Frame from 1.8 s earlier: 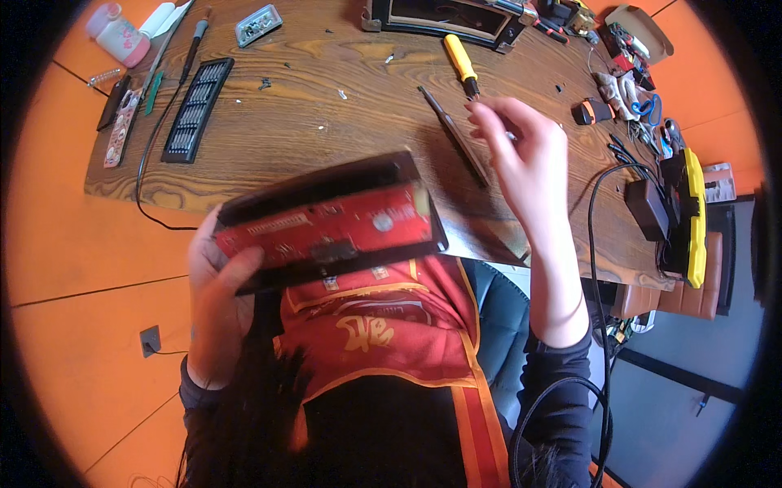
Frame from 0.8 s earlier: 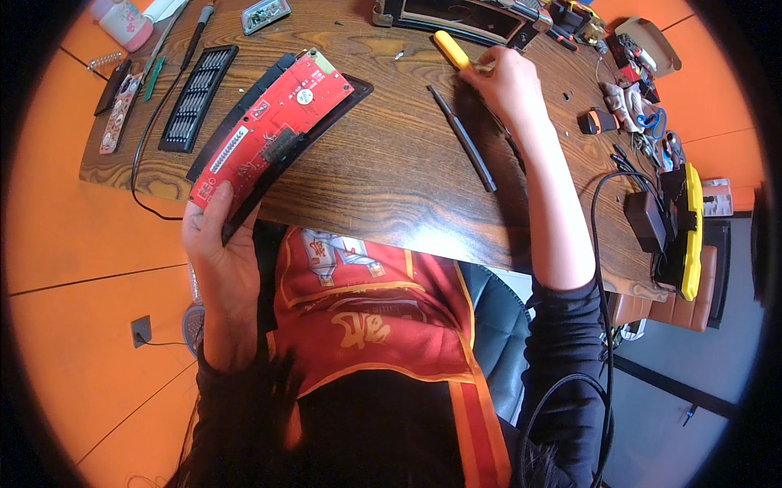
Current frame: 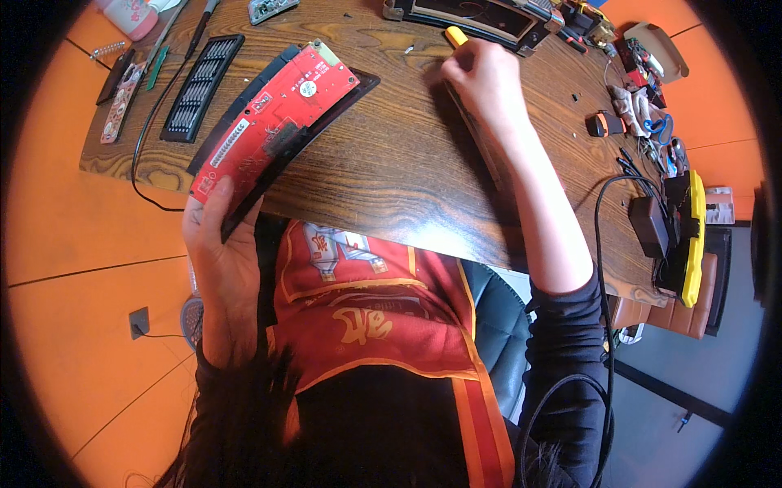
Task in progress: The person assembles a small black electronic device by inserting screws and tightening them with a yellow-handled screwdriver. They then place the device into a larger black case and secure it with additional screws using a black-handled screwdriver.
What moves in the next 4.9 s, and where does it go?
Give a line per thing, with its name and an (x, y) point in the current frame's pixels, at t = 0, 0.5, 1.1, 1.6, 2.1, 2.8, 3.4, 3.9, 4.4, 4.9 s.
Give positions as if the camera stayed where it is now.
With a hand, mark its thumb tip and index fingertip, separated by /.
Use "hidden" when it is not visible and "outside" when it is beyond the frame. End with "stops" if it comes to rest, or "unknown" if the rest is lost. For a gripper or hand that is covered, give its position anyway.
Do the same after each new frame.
black control panel with red circuit board: (274, 126) (257, 77) (320, 36) (342, 23) (331, 37) (337, 40) (334, 32) (347, 24) (349, 25) (345, 30)
small black screw: hidden hidden (368, 143) (370, 129) hidden hidden hidden hidden hidden (327, 166)
left hand: (215, 181)/(227, 155) (205, 146)/(249, 111) (258, 70)/(327, 22) (279, 72)/(340, 33) (267, 76)/(325, 30) (274, 73)/(343, 25) (282, 61)/(326, 18) (280, 57)/(371, 19) (278, 61)/(371, 19) (269, 60)/(374, 24)
right hand: (448, 59)/(455, 64) (408, 117)/(405, 118) (384, 141)/(409, 112) (381, 134)/(411, 115) (386, 140)/(405, 123) (385, 157)/(386, 131) (370, 188)/(368, 165) (358, 195)/(358, 171) (347, 202)/(350, 176) (351, 200)/(355, 170)

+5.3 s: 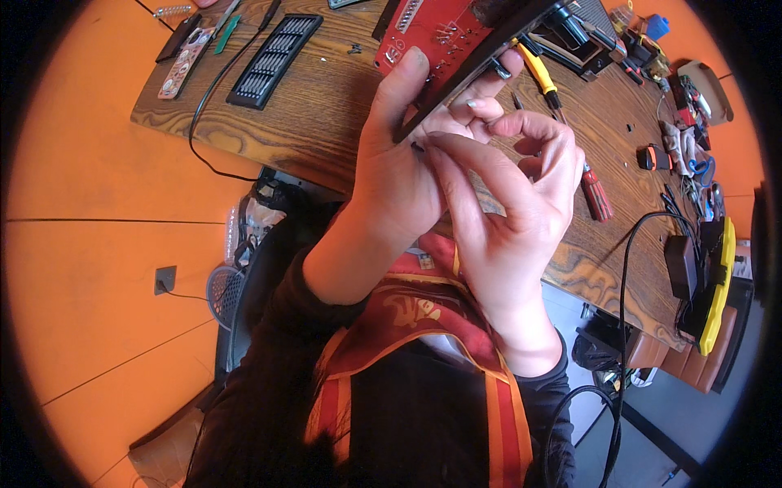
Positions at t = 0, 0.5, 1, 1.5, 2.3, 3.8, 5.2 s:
black control panel with red circuit board: (474, 27) (497, 30) (496, 29) (506, 29) (334, 23) (326, 31) (454, 1)
yellow-handled screwdriver: (550, 90) (550, 90) (550, 90) (550, 90) (550, 90) (547, 67) (515, 200)
small black screw: (417, 146) hidden hidden hidden (335, 140) (333, 142) (400, 130)
left hand: (373, 44)/(487, 30) (402, 67)/(487, 58) (407, 55)/(473, 39) (413, 46)/(465, 50) (287, 70)/(308, 24) (276, 81)/(320, 25) (386, 37)/(410, 21)
right hand: (457, 164)/(456, 136) (454, 172)/(450, 149) (446, 180)/(454, 167) (453, 177)/(455, 155) (569, 102)/(570, 90) (544, 71)/(556, 64) (537, 214)/(582, 205)

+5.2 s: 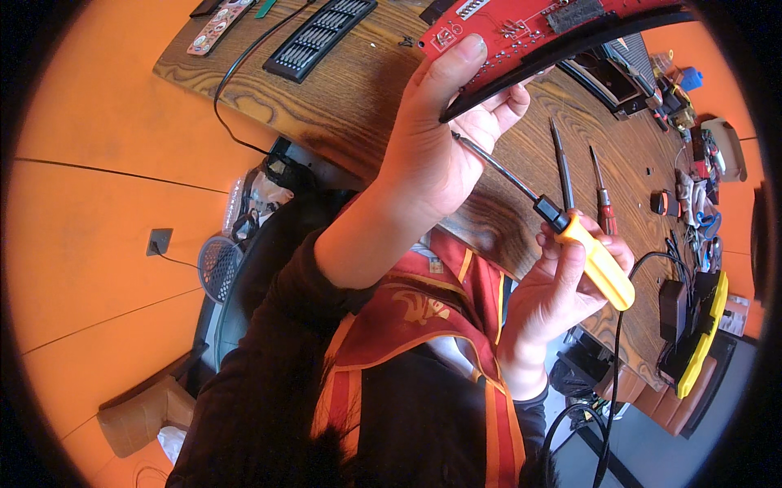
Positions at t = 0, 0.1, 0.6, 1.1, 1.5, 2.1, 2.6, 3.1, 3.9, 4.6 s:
black control panel with red circuit board: (538, 24) (538, 24) (542, 26) (531, 27) (553, 94) (557, 106) (549, 101) (541, 94) (531, 86) (537, 94)
yellow-handled screwdriver: (567, 228) (566, 228) (559, 226) (620, 277) (642, 276) (622, 249) (588, 272) (601, 271) (581, 274) (581, 288)
small black screw: (456, 134) (455, 134) (454, 130) (524, 152) (515, 101) (501, 99) (499, 100) (497, 106) (513, 132) (519, 147)
left hand: (466, 40)/(487, 30) (466, 40)/(487, 28) (469, 42)/(485, 26) (461, 49)/(465, 31) (514, 102)/(498, 68) (527, 118)/(510, 79) (519, 114)/(503, 84) (518, 122)/(491, 70) (506, 123)/(471, 49) (507, 130)/(481, 60)
right hand: (566, 241)/(603, 239) (564, 240)/(603, 238) (554, 239)/(600, 241) (621, 304)/(643, 292) (629, 308)/(678, 302) (611, 274)/(677, 277) (577, 315)/(666, 338) (581, 328)/(665, 333) (584, 334)/(610, 306) (554, 324)/(593, 305)

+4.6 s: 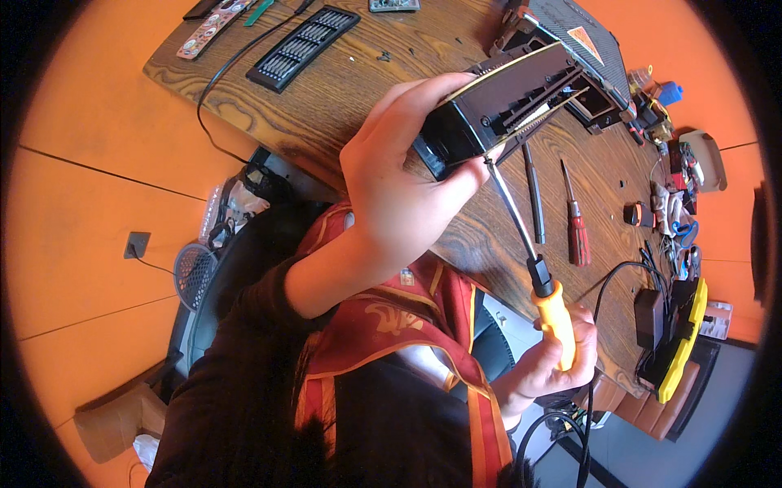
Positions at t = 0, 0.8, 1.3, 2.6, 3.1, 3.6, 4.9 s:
black control panel with red circuit board: (503, 106) (505, 107) (506, 108) (485, 108) (507, 125) (529, 142) (479, 119)
yellow-handled screwdriver: (546, 293) (544, 289) (537, 292) (528, 281) (535, 292) (547, 295) (661, 267)
left hand: (474, 142)/(450, 74) (468, 155)/(462, 83) (470, 162)/(464, 86) (462, 147)/(451, 82) (471, 169)/(481, 104) (484, 192)/(509, 124) (381, 111)/(396, 72)
right hand: (522, 331)/(563, 312) (529, 323)/(579, 306) (517, 341)/(568, 309) (513, 310)/(552, 306) (528, 322)/(549, 314) (528, 312)/(569, 297) (610, 287)/(627, 254)

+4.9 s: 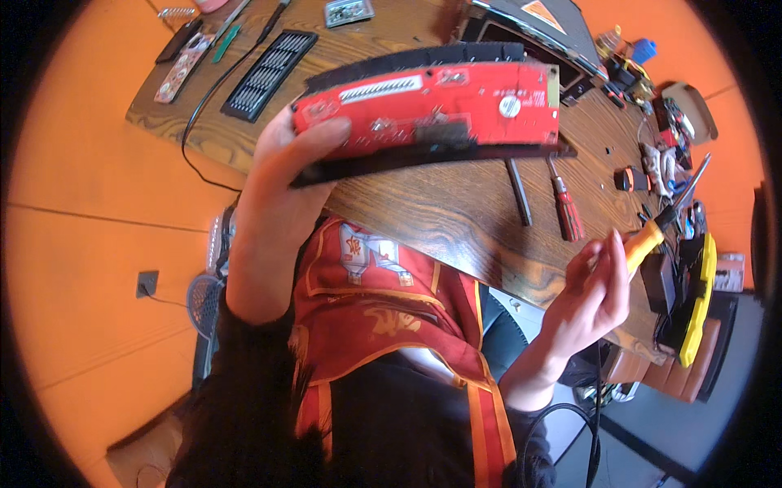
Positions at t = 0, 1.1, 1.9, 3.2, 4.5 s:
black control panel with red circuit board: (430, 116) (441, 197) (407, 248) (298, 149) (289, 157)
yellow-handled screwdriver: (654, 229) (584, 142) (502, 141) (481, 78) (387, 3)
left hand: (332, 129)/(344, 87) (363, 199)/(375, 124) (426, 262)/(426, 222) (257, 105)/(312, 97) (249, 135)/(312, 105)
right hand: (602, 259)/(615, 222) (530, 208)/(535, 181) (459, 248)/(469, 200) (496, 108)/(476, 91) (392, 41)/(385, 29)

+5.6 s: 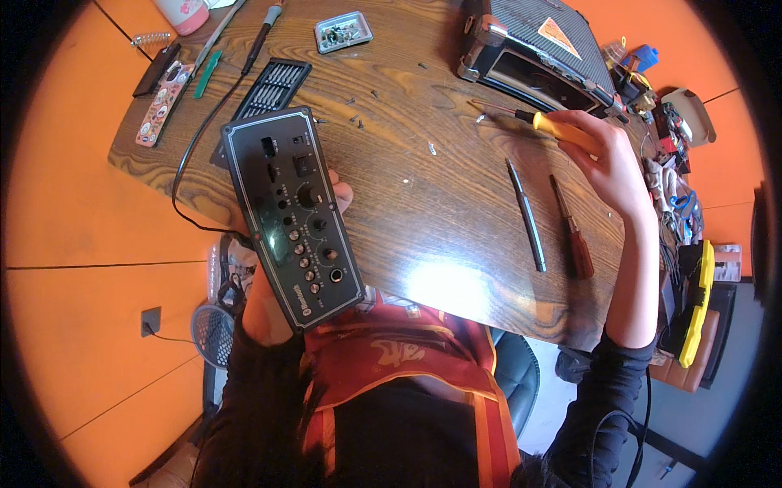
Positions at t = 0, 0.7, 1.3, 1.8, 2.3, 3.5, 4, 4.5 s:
black control panel with red circuit board: (291, 217) (294, 218) (284, 213) (286, 217) (274, 221) (398, 242) (417, 257) (393, 296)
yellow-handled screwdriver: (539, 120) (528, 138) (488, 359) (455, 262) (450, 104) (542, 114) (482, 121) (490, 183)
left hand: (273, 173)/(288, 169) (275, 174)/(290, 172) (261, 184)/(279, 162) (248, 182)/(272, 157) (245, 205)/(266, 170) (400, 198)/(398, 189) (421, 222)/(413, 194) (370, 252)/(386, 224)
right hand: (566, 142)/(554, 116) (556, 166)/(547, 135) (563, 445)/(573, 346) (527, 302)/(542, 266) (482, 115)/(486, 109) (584, 118)/(584, 136) (486, 215)/(512, 181) (421, 275)/(475, 216)

